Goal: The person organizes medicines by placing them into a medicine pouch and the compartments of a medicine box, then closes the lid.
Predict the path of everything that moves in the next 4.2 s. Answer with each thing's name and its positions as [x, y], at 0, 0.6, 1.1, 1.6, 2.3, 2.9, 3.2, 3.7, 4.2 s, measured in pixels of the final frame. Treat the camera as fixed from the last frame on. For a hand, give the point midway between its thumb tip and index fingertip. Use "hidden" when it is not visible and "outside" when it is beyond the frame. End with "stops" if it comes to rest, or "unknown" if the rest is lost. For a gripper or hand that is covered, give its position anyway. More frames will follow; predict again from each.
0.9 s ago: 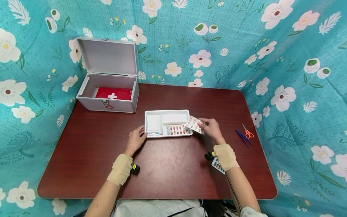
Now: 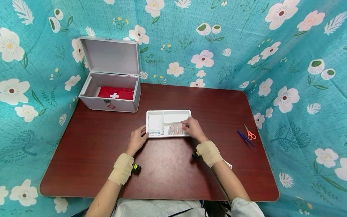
blister pack of dark red capsules: [228, 165] [225, 165] [222, 165] [220, 169] [215, 153] [196, 133] [188, 130] [182, 130] [183, 130]
right hand: [184, 125] [194, 126] [227, 168] [227, 172] [222, 151] [200, 130] [192, 126] [186, 126] [195, 123]

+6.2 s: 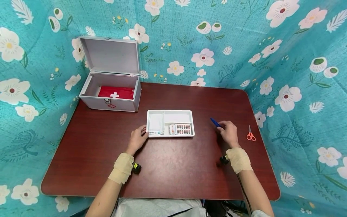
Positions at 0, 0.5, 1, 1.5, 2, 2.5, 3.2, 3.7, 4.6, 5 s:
blue plastic tweezers: [217, 124] [198, 119] [183, 116] [177, 116] [176, 118] stops
small orange-handled scissors: [250, 134] [250, 134] [250, 134] [250, 134] [250, 134] [250, 134] [251, 134] [252, 134] [232, 127] [217, 124]
right hand: [221, 126] [203, 121] [189, 118] [182, 117] [182, 118] [216, 115] [259, 135] [256, 139] [238, 127] [223, 122]

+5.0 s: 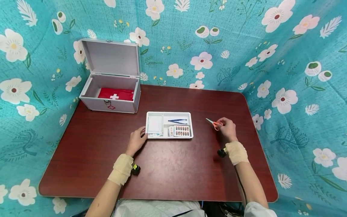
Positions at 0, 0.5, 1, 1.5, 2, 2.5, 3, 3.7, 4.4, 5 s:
small orange-handled scissors: [215, 124] [201, 120] [187, 119] [180, 120] [182, 114] stops
white compartment tray: [169, 125] [169, 125] [169, 125] [169, 125] [169, 125] [168, 126] [169, 127] [185, 122] [184, 113] [170, 112]
silver first aid box with hinged lid: [111, 91] [111, 91] [111, 91] [111, 91] [111, 91] [111, 91] [112, 92] [127, 97] [152, 108] [168, 115]
left hand: [150, 130] [150, 130] [149, 130] [149, 130] [146, 128] [95, 88] [86, 91] [102, 101] [127, 116] [142, 121]
right hand: [221, 123] [207, 119] [193, 118] [186, 118] [193, 119] [193, 128] [193, 131] [211, 131] [213, 121] [200, 119]

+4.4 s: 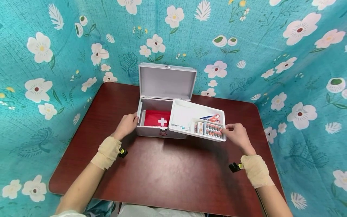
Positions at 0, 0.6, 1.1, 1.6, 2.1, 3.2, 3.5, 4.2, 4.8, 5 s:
white compartment tray: [197, 121] [183, 119] [179, 122] [178, 124] [180, 126] [180, 126] [180, 126] hidden hidden hidden
silver first aid box with hinged lid: [164, 113] [180, 122] [179, 121] [178, 121] [179, 122] [181, 121] [181, 124] [180, 123] stops
left hand: [140, 119] [154, 126] [154, 123] [155, 124] [154, 119] [164, 89] [159, 106] [158, 122] [161, 126] [161, 126]
right hand: [226, 131] [213, 128] [207, 130] [205, 129] [208, 120] [215, 98] [211, 116] [203, 134] [201, 132] [201, 131]

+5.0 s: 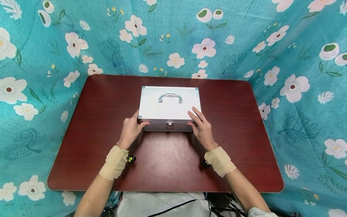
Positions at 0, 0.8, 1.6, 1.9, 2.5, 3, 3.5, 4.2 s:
left hand: [149, 116] [150, 114] [147, 113] [149, 120] [149, 124] [151, 112] [157, 113] [166, 111]
right hand: [191, 117] [191, 118] [192, 117] [194, 116] [194, 114] [195, 114] [195, 115] [202, 122]

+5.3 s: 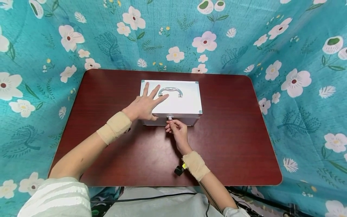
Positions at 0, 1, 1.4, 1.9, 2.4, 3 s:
right hand: [171, 122] [170, 122] [170, 122] [180, 121] [187, 116] [189, 115]

